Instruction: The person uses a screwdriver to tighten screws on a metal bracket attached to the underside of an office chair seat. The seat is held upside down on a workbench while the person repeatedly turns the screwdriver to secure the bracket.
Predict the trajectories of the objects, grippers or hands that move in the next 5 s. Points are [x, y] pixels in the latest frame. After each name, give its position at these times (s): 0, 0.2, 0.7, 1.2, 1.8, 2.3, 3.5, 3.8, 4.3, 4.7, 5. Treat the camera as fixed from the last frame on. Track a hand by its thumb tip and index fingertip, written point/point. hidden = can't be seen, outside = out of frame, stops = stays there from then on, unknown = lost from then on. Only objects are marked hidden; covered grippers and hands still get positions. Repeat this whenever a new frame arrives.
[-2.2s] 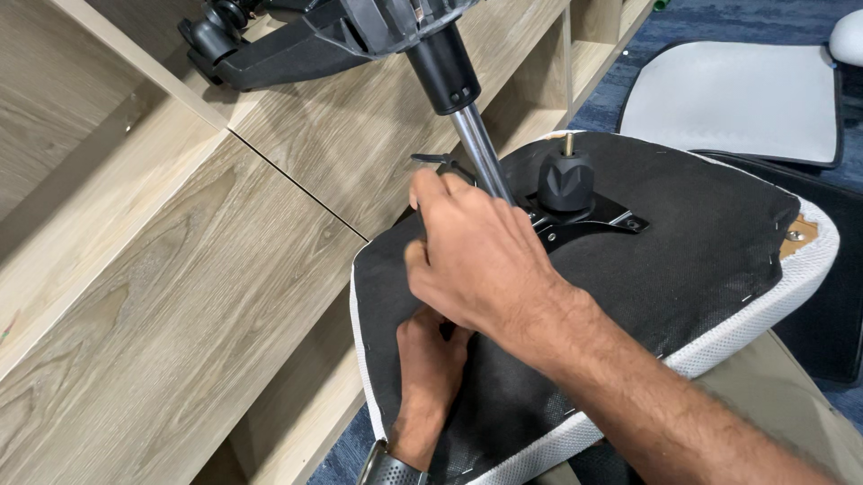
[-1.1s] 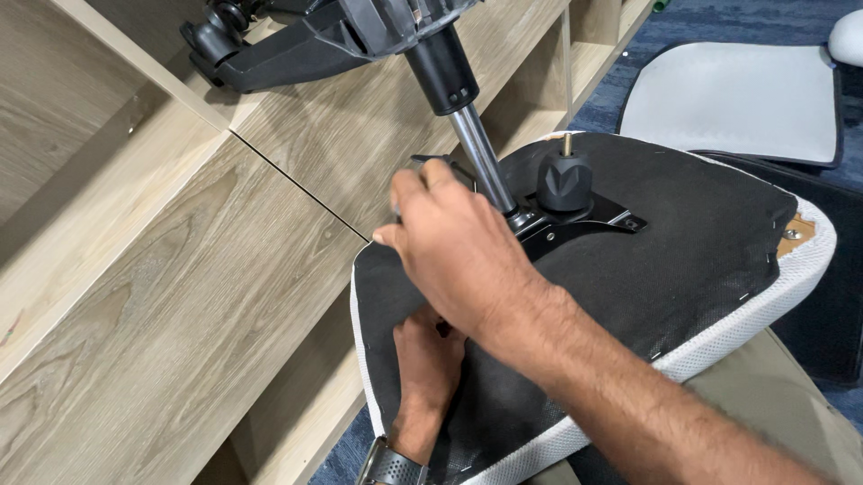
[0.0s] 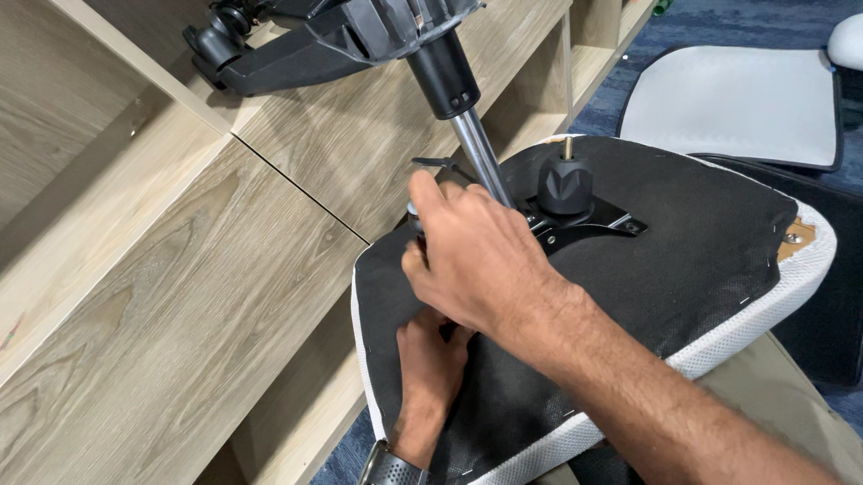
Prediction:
red and black screwdriver: [425, 232] [421, 231] [427, 229] [445, 246] [426, 235] [449, 262] [442, 225] [421, 249] [464, 253] [429, 239] [418, 252]
right hand: [409, 241]/[426, 211] [391, 236]/[419, 210] [400, 238]/[407, 208] [392, 204]/[430, 252] [398, 220]/[403, 226] [415, 239]/[419, 257] [416, 236]/[437, 197] [407, 255]/[408, 236] [434, 241]/[447, 250] [390, 238]/[413, 227] [395, 253]/[409, 259]

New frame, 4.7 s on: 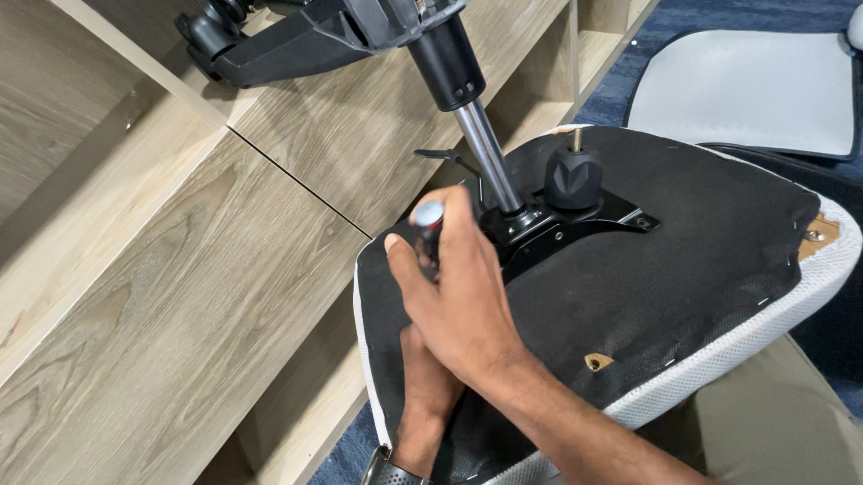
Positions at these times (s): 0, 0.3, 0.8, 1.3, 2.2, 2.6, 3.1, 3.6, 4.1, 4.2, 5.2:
red and black screwdriver: [433, 242] [421, 256] [438, 228] [410, 245] [428, 232] [429, 231] [430, 231] [432, 240] [440, 234] [446, 227] [441, 233]
right hand: [392, 241]/[417, 230] [398, 257]/[413, 263] [411, 245]/[436, 237] [385, 257]/[406, 268] [397, 245]/[425, 201] [399, 230]/[426, 219] [416, 233]/[426, 204] [418, 248]/[417, 216] [410, 240]/[417, 216] [406, 228]/[415, 199] [414, 252]/[424, 213]

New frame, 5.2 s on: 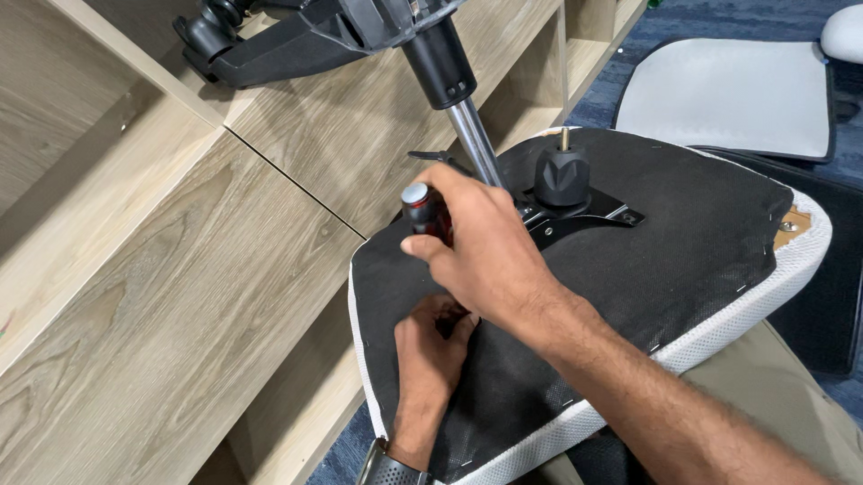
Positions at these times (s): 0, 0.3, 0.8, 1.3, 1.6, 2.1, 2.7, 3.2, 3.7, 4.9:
red and black screwdriver: [430, 224] [428, 228] [433, 223] [444, 216] [453, 226] [461, 224] [459, 224] [448, 233] [450, 228] [441, 220]
left hand: [473, 317]/[465, 305] [471, 318]/[462, 304] [472, 320]/[462, 301] [462, 326]/[452, 315] [460, 335]/[447, 317] [459, 333]/[439, 318] [460, 336]/[445, 321] [462, 330]/[444, 329] [463, 328]/[448, 313] [467, 323]/[457, 309]
right hand: [404, 243]/[414, 204] [399, 252]/[419, 207] [426, 255]/[432, 212] [428, 258]/[455, 216] [442, 256]/[465, 222] [464, 257]/[471, 222] [451, 257]/[463, 207] [438, 265]/[455, 220] [443, 261]/[462, 223] [420, 252]/[443, 205]

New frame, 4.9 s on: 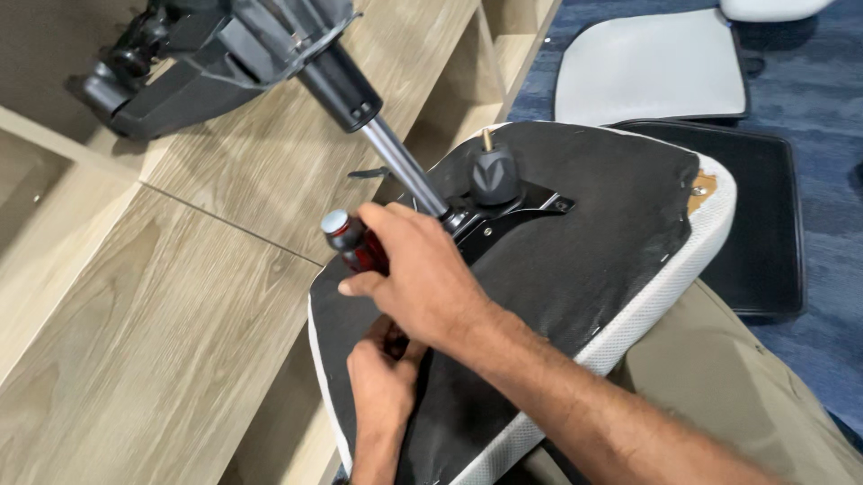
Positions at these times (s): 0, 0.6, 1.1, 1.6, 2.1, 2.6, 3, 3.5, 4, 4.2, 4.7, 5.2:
red and black screwdriver: [359, 251] [366, 243] [358, 244] [365, 246] [366, 242] [354, 249] [356, 254] [344, 259] [332, 255] [349, 268] stops
right hand: [343, 285]/[359, 235] [365, 269]/[373, 237] [374, 279]/[372, 243] [351, 276]/[365, 242] [362, 265]/[361, 226] [358, 269]/[352, 236] [346, 256]/[335, 224] [327, 274]/[328, 240] [318, 266]/[316, 226] [357, 275]/[300, 240] [355, 280]/[336, 250] [321, 290]/[321, 233]

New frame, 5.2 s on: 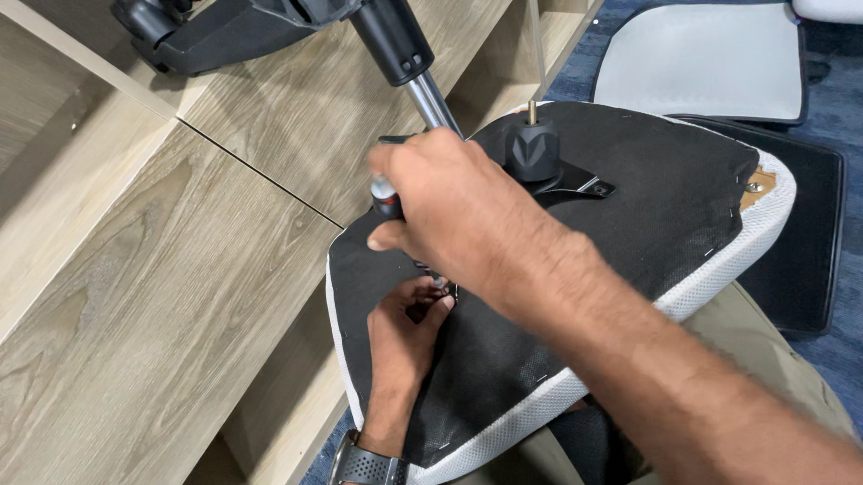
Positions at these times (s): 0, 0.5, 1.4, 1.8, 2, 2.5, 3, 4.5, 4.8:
right hand: [364, 237]/[370, 178] [377, 234]/[404, 198] [385, 226]/[397, 179] [393, 221]/[404, 183] [388, 239]/[380, 189] [400, 232]/[379, 193] [400, 238]/[374, 196] [383, 237]/[382, 188] [384, 245]/[359, 195]

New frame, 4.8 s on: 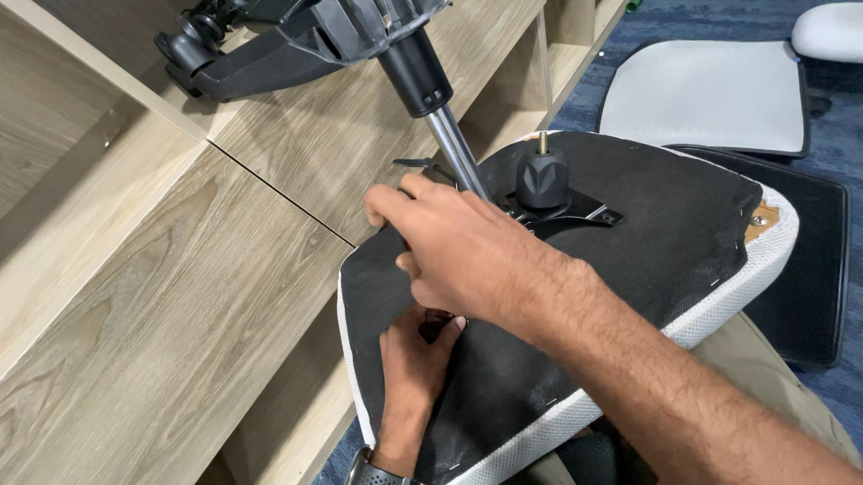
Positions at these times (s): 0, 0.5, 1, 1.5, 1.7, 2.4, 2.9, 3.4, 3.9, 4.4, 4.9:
red and black screwdriver: [413, 248] [407, 249] [401, 249] [411, 248] [419, 239] [398, 252] [398, 249] [413, 233] [397, 244] stops
right hand: [405, 270]/[383, 221] [411, 267]/[390, 230] [396, 277]/[385, 234] [417, 261]/[397, 230] [408, 249]/[419, 209] [393, 271]/[385, 232] [387, 270]/[387, 231] [423, 255]/[403, 221] [386, 263]/[397, 237] [376, 264]/[401, 224] [358, 241]/[379, 243]

